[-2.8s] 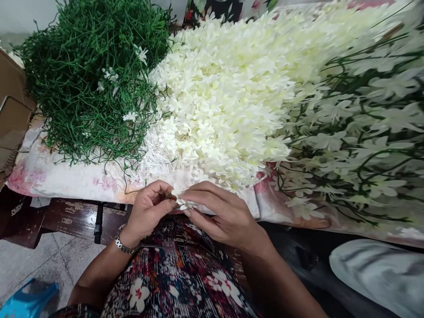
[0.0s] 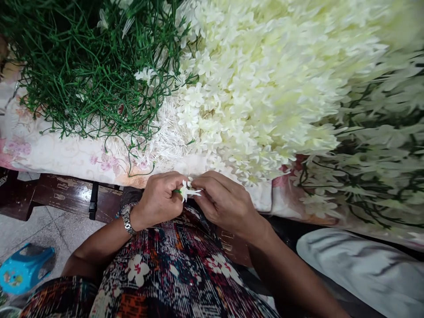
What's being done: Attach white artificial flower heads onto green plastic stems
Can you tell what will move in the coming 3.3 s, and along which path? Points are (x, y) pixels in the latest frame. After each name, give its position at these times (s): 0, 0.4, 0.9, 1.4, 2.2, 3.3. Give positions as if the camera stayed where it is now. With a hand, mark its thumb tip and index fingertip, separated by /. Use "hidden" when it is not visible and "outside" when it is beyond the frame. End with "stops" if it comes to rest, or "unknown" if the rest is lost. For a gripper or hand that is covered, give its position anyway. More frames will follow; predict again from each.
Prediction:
green stem sprig with white flower: (184, 191) (173, 186) (175, 191) (174, 190) (159, 175) (169, 171)
white artificial flower head: (190, 186) (193, 188) (195, 188) (189, 186) (188, 179) (200, 170)
left hand: (175, 193)/(188, 196) (185, 191)/(187, 196) (185, 191)/(191, 194) (181, 188)/(186, 192) (183, 179)/(181, 179) (193, 174)/(189, 181)
right hand: (199, 190)/(193, 192) (204, 195)/(197, 193) (204, 192)/(198, 193) (197, 188)/(195, 190) (215, 188)/(211, 183) (222, 180)/(219, 170)

